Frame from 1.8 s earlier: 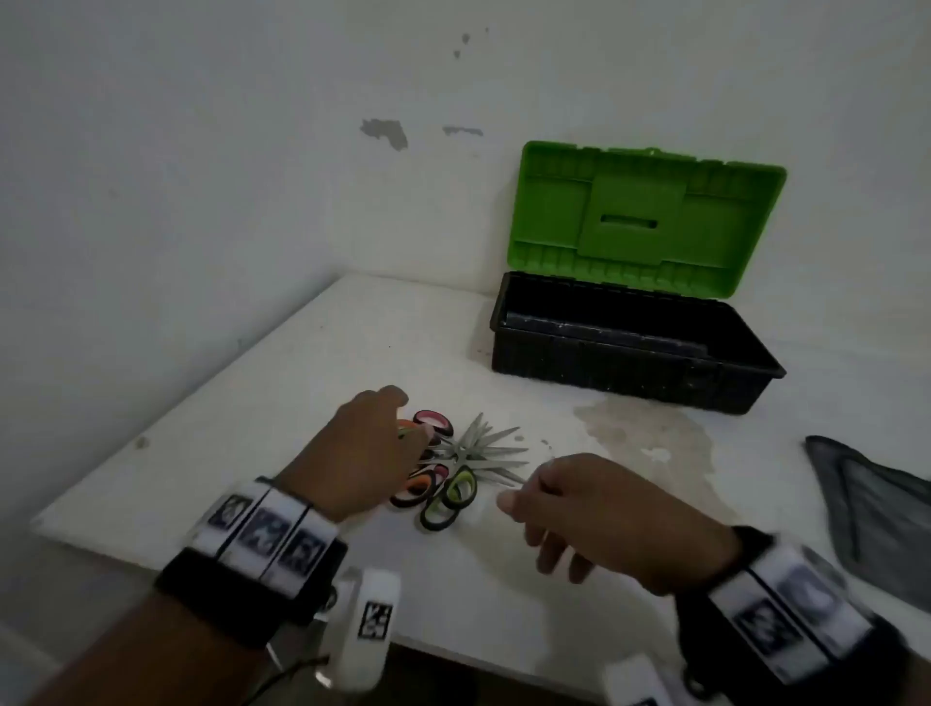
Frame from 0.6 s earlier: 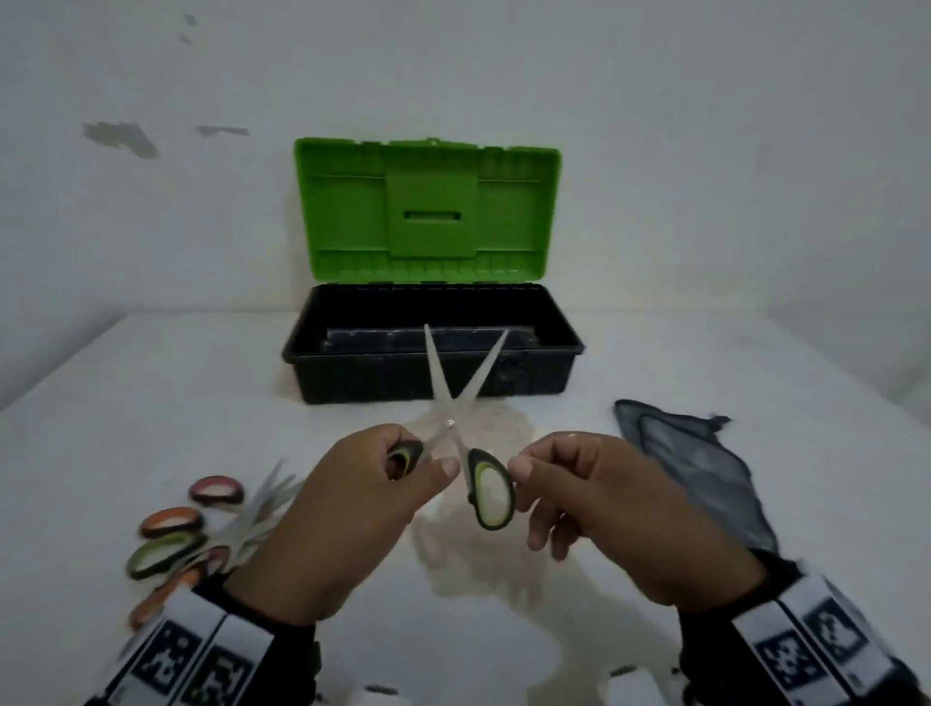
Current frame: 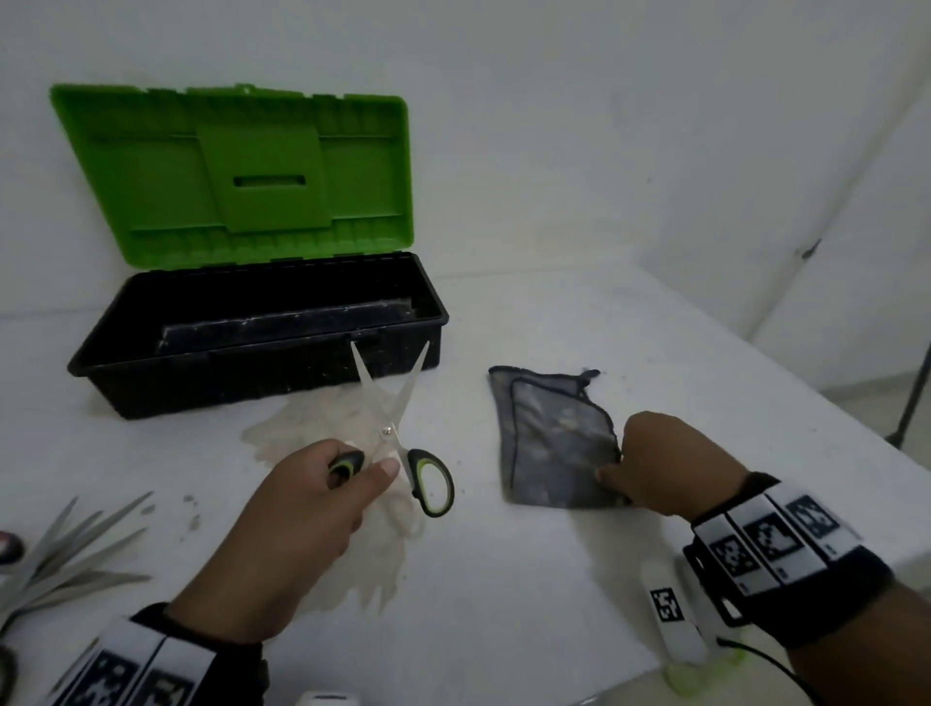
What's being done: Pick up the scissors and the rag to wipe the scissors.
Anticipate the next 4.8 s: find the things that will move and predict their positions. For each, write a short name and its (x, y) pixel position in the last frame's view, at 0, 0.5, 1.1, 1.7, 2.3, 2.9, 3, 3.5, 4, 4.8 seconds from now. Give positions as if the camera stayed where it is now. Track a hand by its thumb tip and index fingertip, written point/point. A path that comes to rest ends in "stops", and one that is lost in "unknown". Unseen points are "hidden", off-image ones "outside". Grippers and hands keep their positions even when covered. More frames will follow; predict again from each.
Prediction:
green and black handled scissors: (390, 435) (347, 428) (249, 450) (224, 469) (214, 473) (207, 480) (214, 476) (208, 477) (205, 486) (196, 473)
gray rag: (556, 440) (506, 413) (379, 463) (352, 474) (353, 476) (383, 497) (394, 489) (399, 490) (399, 497) (413, 491)
left hand: (394, 455)/(363, 491) (366, 445)/(338, 485) (290, 460)/(244, 496) (279, 477)/(222, 503) (270, 490)/(203, 518) (261, 500)/(192, 525) (266, 497)/(197, 522) (261, 502)/(191, 524) (261, 508)/(188, 531) (257, 485)/(182, 520)
right hand: (601, 471)/(636, 473) (540, 387)/(557, 401) (330, 422)/(340, 396) (274, 436)/(307, 444) (277, 428)/(306, 441) (288, 412)/(329, 428) (304, 395)/(346, 417) (306, 395)/(341, 420) (310, 398)/(349, 423) (323, 402)/(364, 419)

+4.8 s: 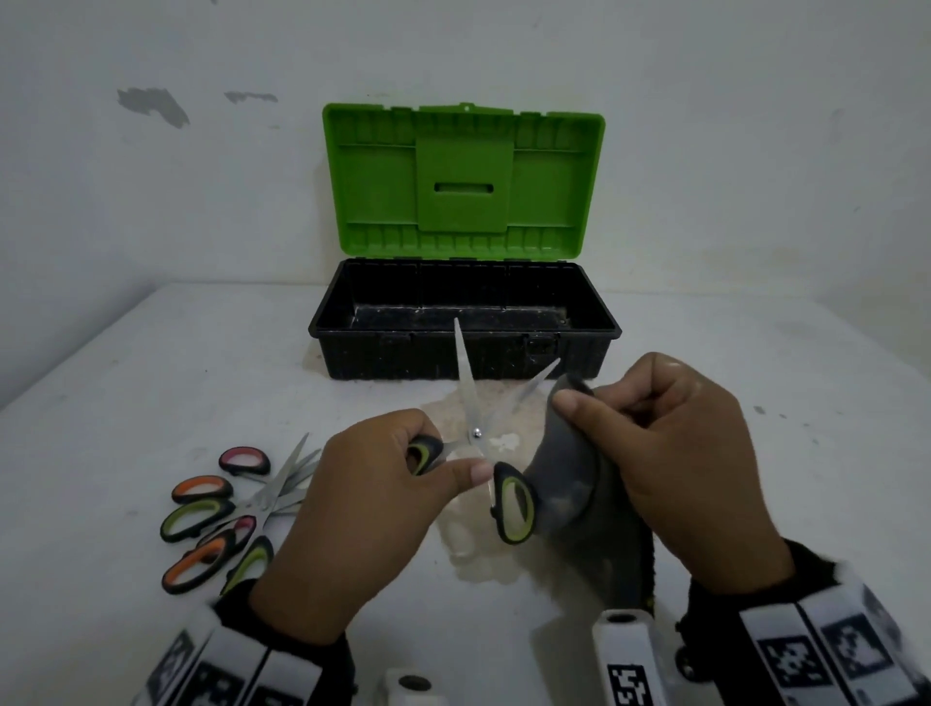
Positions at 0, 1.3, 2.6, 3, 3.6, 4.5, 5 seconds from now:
green and black handled scissors: (476, 435) (486, 451) (492, 444) (483, 447) (472, 453) (441, 452) (462, 450)
gray rag: (585, 495) (565, 505) (571, 511) (561, 516) (573, 490) (624, 512) (538, 520)
left hand: (497, 456)/(435, 472) (512, 479)/(446, 483) (513, 473)/(445, 488) (502, 476)/(434, 490) (496, 483)/(429, 485) (407, 372)/(431, 406) (415, 363)/(440, 409)
right hand: (563, 395)/(598, 417) (532, 397)/(566, 428) (523, 410)/(559, 435) (508, 424)/(548, 449) (553, 377)/(588, 410) (615, 404)/(624, 406) (487, 455)/(486, 439)

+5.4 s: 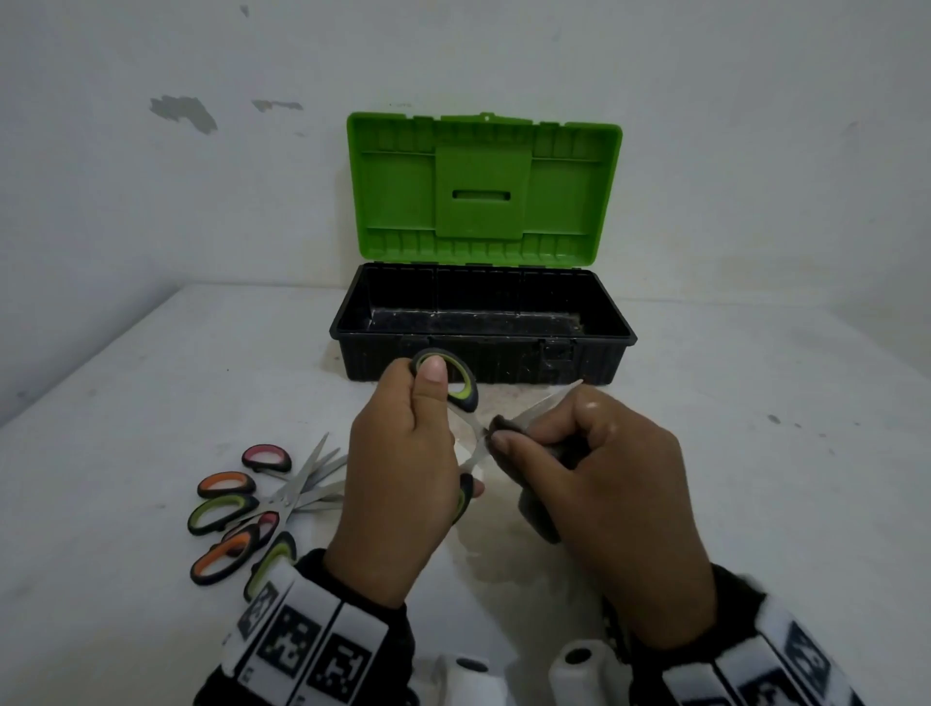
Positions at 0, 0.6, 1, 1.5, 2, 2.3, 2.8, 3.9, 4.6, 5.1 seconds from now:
green and black handled scissors: (480, 440) (488, 439) (490, 445) (488, 440) (503, 443) (494, 429) (505, 426) (514, 428) (495, 431) (493, 428)
gray rag: (538, 502) (549, 499) (579, 478) (577, 491) (599, 481) (612, 492) (575, 521) (575, 489) (600, 462) (584, 509)
left hand: (435, 354)/(452, 398) (427, 353)/(451, 395) (427, 359)/(449, 405) (426, 350)/(446, 397) (446, 352)/(455, 402) (455, 353)/(467, 382) (490, 373)/(487, 392) (501, 404)/(489, 416) (478, 390)/(476, 402) (434, 346)/(448, 391)
right hand: (497, 438)/(525, 448) (517, 415)/(545, 429) (558, 383)/(588, 407) (552, 393)/(582, 413) (590, 371)/(613, 406) (610, 378)/(629, 403) (528, 415)/(554, 439) (563, 374)/(580, 407) (596, 344)/(620, 382) (520, 416)/(551, 417)

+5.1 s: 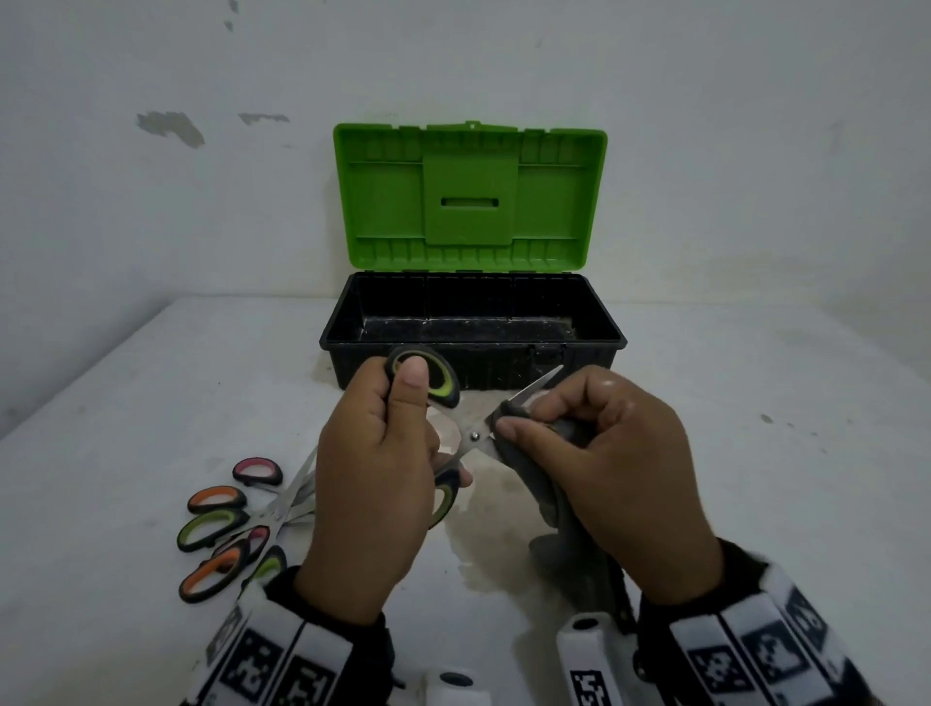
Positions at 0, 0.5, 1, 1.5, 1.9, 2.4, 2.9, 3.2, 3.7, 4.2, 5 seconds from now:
green and black handled scissors: (474, 437) (466, 449) (474, 452) (463, 455) (460, 445) (464, 396) (479, 361) (490, 338) (490, 337) (474, 334) (473, 303)
gray rag: (567, 517) (577, 520) (576, 538) (567, 529) (570, 509) (599, 415) (600, 363) (590, 368) (571, 396) (572, 374) (568, 369)
left hand: (412, 356)/(430, 400) (405, 363)/(424, 407) (412, 372)/(437, 417) (409, 375)/(430, 416) (408, 364)/(436, 396) (397, 329)/(436, 353) (479, 369)/(471, 338) (490, 355)/(490, 339) (487, 351)/(469, 341) (481, 348)/(468, 319) (492, 313)/(473, 321)
right hand: (502, 424)/(532, 424) (529, 400)/(559, 421) (518, 431)/(554, 438) (521, 407)/(551, 426) (532, 386)/(562, 408) (616, 295)/(633, 327) (630, 265)/(624, 275) (600, 275)/(596, 289) (543, 322)/(548, 334) (549, 298)/(553, 307) (555, 297)/(550, 286)

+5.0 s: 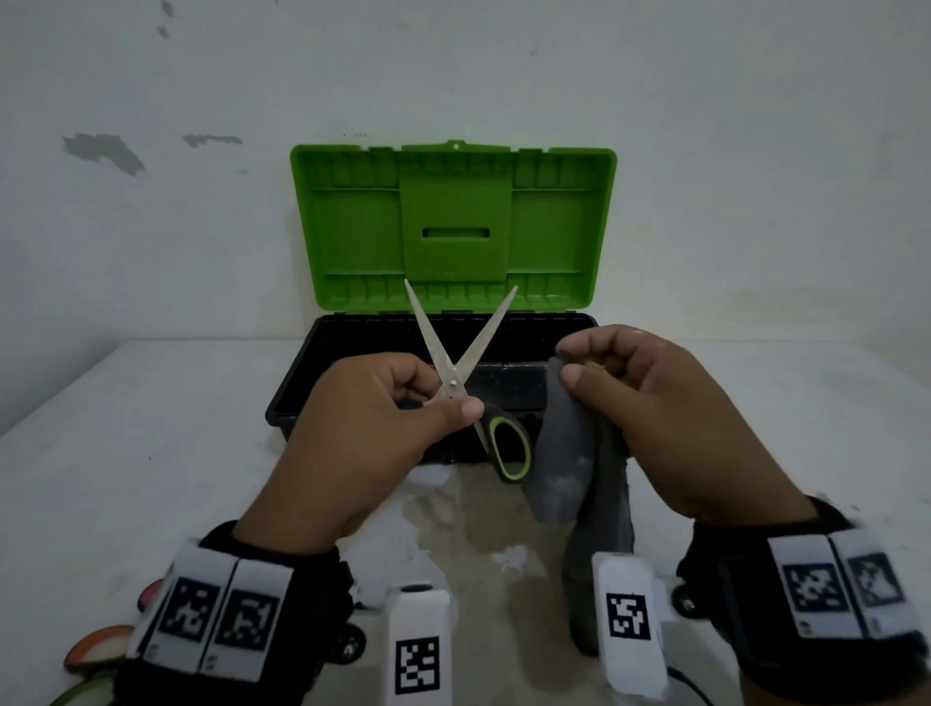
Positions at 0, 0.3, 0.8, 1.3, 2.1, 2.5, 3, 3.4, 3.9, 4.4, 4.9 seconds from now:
green and black handled scissors: (454, 386) (455, 391) (470, 401) (482, 410) (485, 525) (476, 558) (469, 575) (477, 581) (494, 566) (487, 564) (479, 564)
gray rag: (585, 473) (550, 486) (546, 499) (567, 488) (600, 603) (612, 624) (606, 654) (627, 629) (602, 698) (595, 652) (589, 669)
left hand: (480, 400)/(454, 412) (485, 409)/(443, 412) (500, 421)/(461, 421) (514, 434)/(464, 437) (531, 560)/(460, 560) (521, 593)/(450, 598) (521, 606)/(447, 611) (524, 613)/(449, 625) (529, 581)/(472, 605) (523, 573)/(476, 599) (508, 584)/(460, 608)
right hand: (564, 372)/(557, 356) (502, 397)/(523, 382) (490, 381)/(526, 395) (529, 360)/(561, 382) (552, 451)/(595, 486) (570, 453)/(608, 489) (549, 477)/(593, 510) (588, 449)/(628, 493) (526, 532)/(574, 558) (547, 480)/(583, 517) (531, 497)/(576, 532)

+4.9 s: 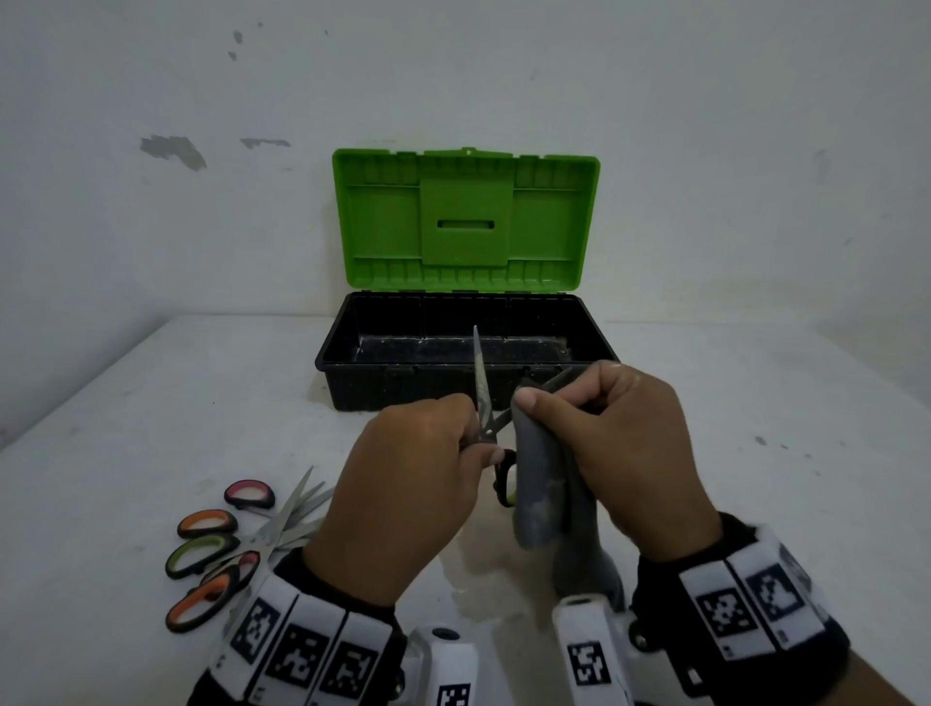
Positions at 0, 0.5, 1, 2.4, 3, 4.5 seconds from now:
green and black handled scissors: (487, 432) (491, 437) (501, 432) (490, 434) (499, 447) (515, 465)
gray rag: (557, 492) (591, 466) (590, 515) (578, 474) (612, 461) (600, 529)
left hand: (506, 448)/(474, 456) (515, 449)/(480, 461) (529, 451)/(488, 455) (520, 450)/(480, 460) (525, 466)/(485, 471) (475, 412)/(499, 421)
right hand: (522, 389)/(552, 412) (574, 352)/(604, 388) (539, 437)/(572, 432) (542, 379)/(577, 401) (602, 346)/(638, 379) (561, 464)/(583, 453)

